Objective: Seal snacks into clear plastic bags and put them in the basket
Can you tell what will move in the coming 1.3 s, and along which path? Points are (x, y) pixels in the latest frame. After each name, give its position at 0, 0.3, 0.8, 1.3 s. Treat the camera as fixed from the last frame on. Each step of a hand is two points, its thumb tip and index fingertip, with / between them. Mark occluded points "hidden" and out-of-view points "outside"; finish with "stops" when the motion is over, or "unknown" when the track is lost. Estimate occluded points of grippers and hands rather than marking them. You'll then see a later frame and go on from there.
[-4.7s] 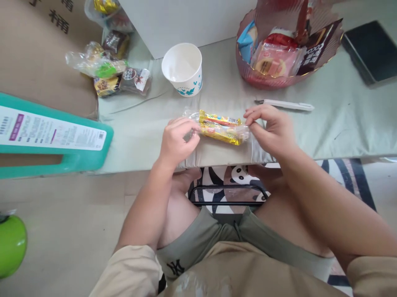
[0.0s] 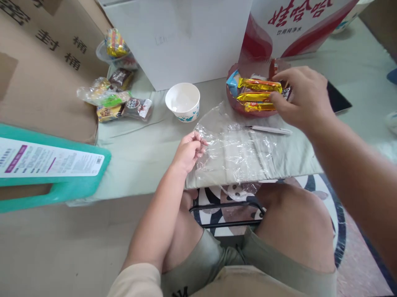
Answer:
clear plastic wrap: (233, 151) (223, 150) (223, 148) (216, 146)
left hand: (199, 151)/(198, 141) (191, 147)/(187, 132) (190, 154)/(194, 145) (186, 152)/(189, 141)
right hand: (267, 99)/(266, 90) (230, 157)/(222, 149) (222, 172)/(220, 161) (239, 171)/(237, 174)

